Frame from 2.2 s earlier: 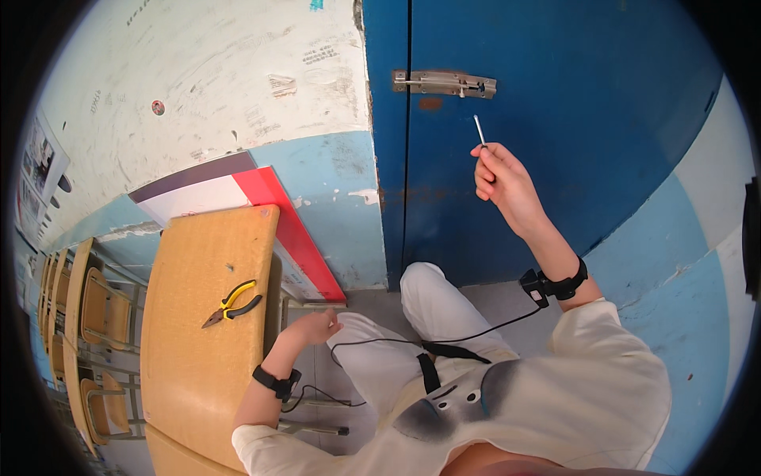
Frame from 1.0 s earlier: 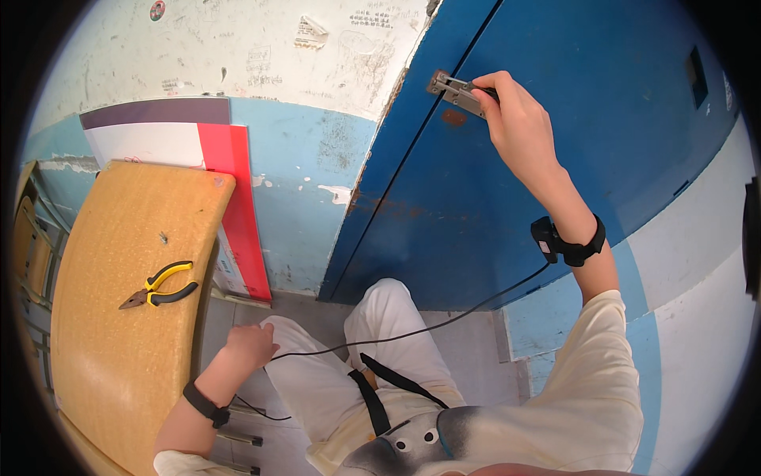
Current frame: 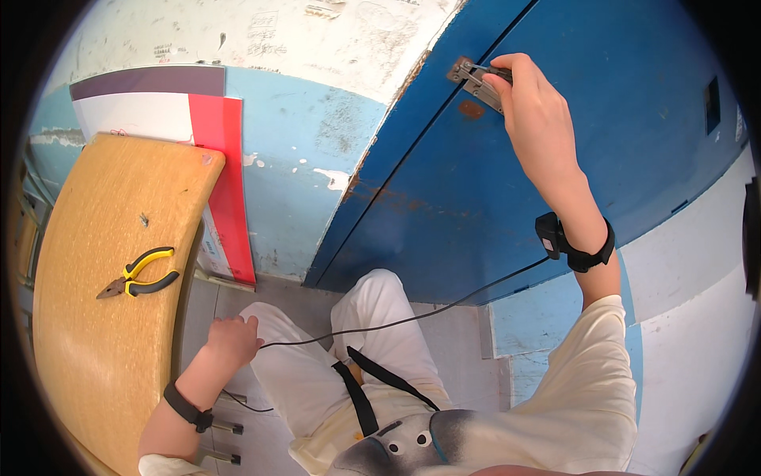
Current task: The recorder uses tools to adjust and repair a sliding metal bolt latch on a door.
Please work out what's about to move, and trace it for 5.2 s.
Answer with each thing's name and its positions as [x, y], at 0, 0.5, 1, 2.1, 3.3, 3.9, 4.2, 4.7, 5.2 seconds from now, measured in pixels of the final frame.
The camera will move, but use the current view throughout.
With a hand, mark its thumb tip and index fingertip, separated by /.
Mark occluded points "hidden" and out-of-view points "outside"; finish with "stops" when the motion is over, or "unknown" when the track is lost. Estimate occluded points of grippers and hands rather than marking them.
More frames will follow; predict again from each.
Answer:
right hand: [486, 76]/[505, 77] [498, 96]/[506, 95] [483, 89]/[504, 101] [482, 76]/[508, 88] [498, 74]/[497, 65] [504, 77]/[502, 70] [505, 72]/[504, 65] [494, 71]/[494, 61] [500, 72]/[489, 57]

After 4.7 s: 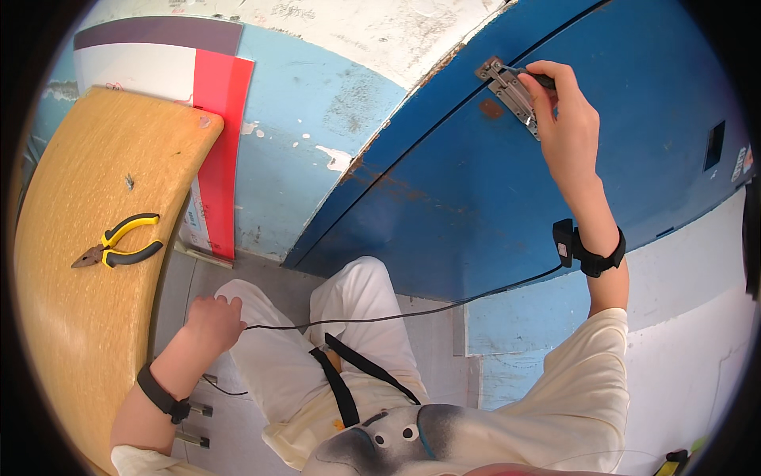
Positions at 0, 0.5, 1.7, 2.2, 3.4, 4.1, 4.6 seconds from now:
small black-handled screwdriver: [524, 74] [527, 74] [526, 76] [527, 73] [509, 106] [497, 106] [492, 99]
right hand: [527, 77]/[529, 67] [535, 79]/[527, 63] [532, 78]/[537, 71] [548, 77]/[551, 69] [506, 113]/[516, 104] [490, 117]/[501, 110] [478, 113]/[490, 102]

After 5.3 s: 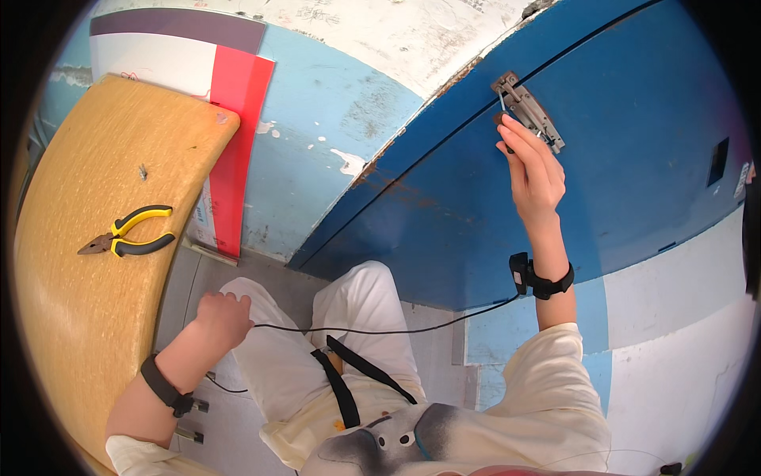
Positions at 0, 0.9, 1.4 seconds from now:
right hand: [505, 139]/[507, 126] [497, 118]/[507, 112] [497, 134]/[519, 138]

